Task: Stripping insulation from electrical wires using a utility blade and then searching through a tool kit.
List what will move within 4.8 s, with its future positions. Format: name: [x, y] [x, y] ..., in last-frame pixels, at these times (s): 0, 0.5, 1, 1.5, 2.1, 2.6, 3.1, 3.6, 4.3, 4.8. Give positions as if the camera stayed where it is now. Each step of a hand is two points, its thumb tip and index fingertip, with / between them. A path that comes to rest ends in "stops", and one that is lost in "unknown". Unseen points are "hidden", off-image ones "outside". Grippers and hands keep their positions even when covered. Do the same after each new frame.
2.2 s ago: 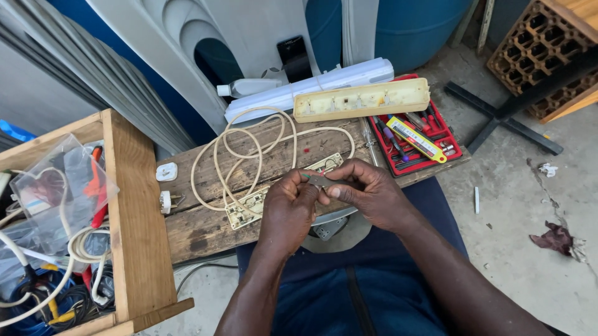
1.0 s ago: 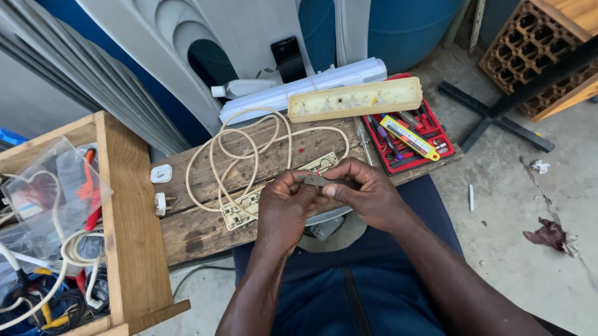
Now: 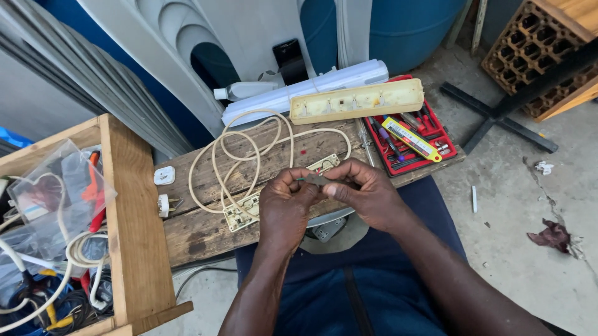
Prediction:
metal utility blade: [319, 180] [319, 177] [316, 185] [319, 180] [317, 176] [320, 181] [316, 179] [339, 154] [326, 169] [316, 180]
right hand: [326, 191]/[325, 177] [325, 188]/[324, 175] [323, 194]/[322, 179] [327, 189]/[324, 177] [325, 187]/[326, 175] [326, 188]/[323, 177] [325, 191]/[326, 178] [350, 163]/[333, 167] [364, 153]/[353, 154] [328, 190]/[324, 178]

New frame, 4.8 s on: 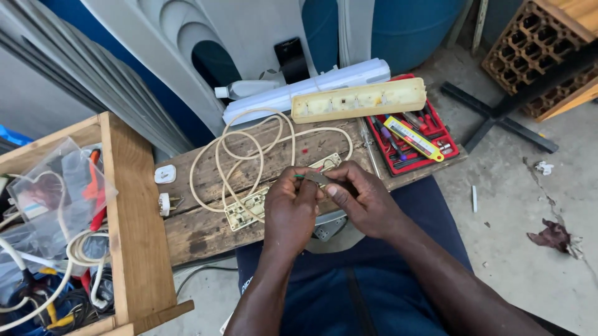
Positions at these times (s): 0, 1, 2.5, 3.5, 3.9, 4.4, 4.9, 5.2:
metal utility blade: [319, 178] [341, 162] [337, 163] [338, 169] [341, 168] [316, 180] stops
left hand: [307, 181]/[318, 175] [315, 185]/[327, 178] [313, 184]/[323, 180] [319, 188]/[322, 183] [319, 186]/[326, 184] [306, 183]/[317, 181] stops
right hand: [330, 189]/[327, 177] [353, 166]/[340, 162] [352, 162]/[338, 175] [332, 176]/[325, 172] [335, 175]/[329, 173] [331, 190]/[329, 181] [331, 186]/[332, 177] [331, 185]/[331, 176]

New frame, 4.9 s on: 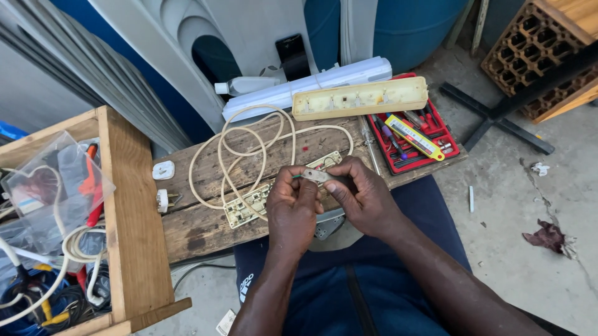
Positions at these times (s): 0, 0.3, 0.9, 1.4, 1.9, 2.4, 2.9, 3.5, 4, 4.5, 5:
metal utility blade: [317, 175] [315, 176] [346, 161] [351, 146] [376, 119] [377, 128] [352, 139] [320, 176] stops
left hand: [307, 182]/[315, 176] [306, 181]/[316, 176] [310, 183]/[323, 183] [323, 179]/[328, 179] [316, 179]/[323, 175] [313, 178]/[324, 169] [311, 177]/[320, 168] [315, 174]/[319, 172] [316, 176]/[324, 170] [317, 178]/[328, 172] [316, 179]/[330, 169]
right hand: [331, 184]/[332, 174] [331, 183]/[331, 174] [337, 179]/[330, 165] [336, 163]/[334, 166] [362, 128]/[365, 121] [369, 144]/[369, 138] [367, 150]/[358, 150] [336, 177]/[329, 169] stops

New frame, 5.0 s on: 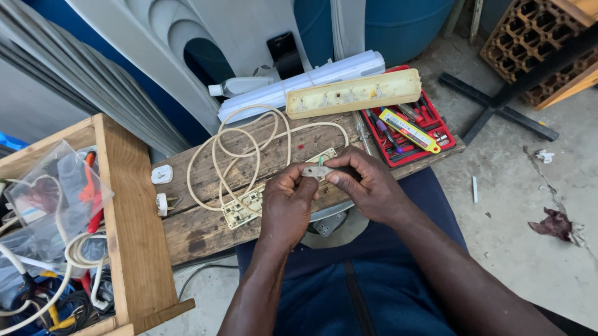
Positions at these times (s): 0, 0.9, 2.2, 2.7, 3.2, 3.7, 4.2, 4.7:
right hand: [329, 174]/[326, 164] [330, 173]/[325, 166] [585, 2]/outside unknown

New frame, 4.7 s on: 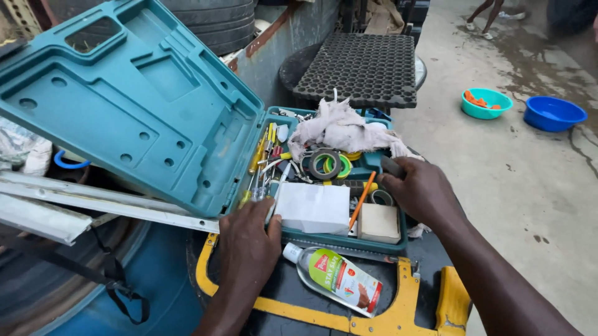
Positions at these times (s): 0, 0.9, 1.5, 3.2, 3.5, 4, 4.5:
metal utility blade: [392, 167] [284, 150] [279, 154] hidden outside outside outside
left hand: [278, 217]/[271, 199] [249, 217]/[248, 200] [236, 227]/[247, 207] outside unknown
right hand: [382, 178]/[387, 169] [281, 159]/[278, 148] [284, 168]/[273, 163] outside outside outside outside

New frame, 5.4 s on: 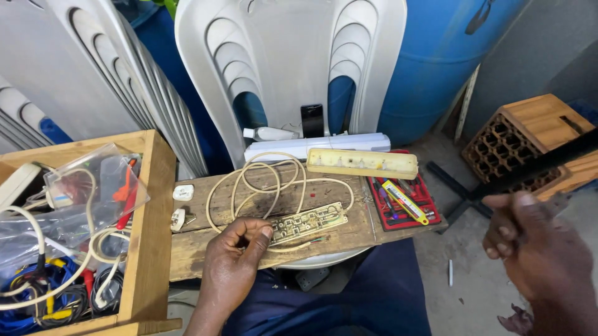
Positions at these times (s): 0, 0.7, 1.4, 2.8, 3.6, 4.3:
metal utility blade: [553, 205] [465, 231] [404, 250] hidden [358, 121] [366, 139]
cream power cord: [259, 191] [259, 191] [260, 191] [261, 187] [249, 135] [249, 154]
left hand: [267, 232]/[271, 232] [297, 247]/[299, 233] [309, 244]/[309, 237] [296, 245]/[305, 234] [309, 147]/[317, 150] [292, 166]/[296, 170]
right hand: [522, 193]/[487, 202] [399, 220]/[388, 217] [376, 248]/[396, 270] [431, 276]/[427, 273] [333, 127]/[323, 133] [341, 145]/[342, 158]

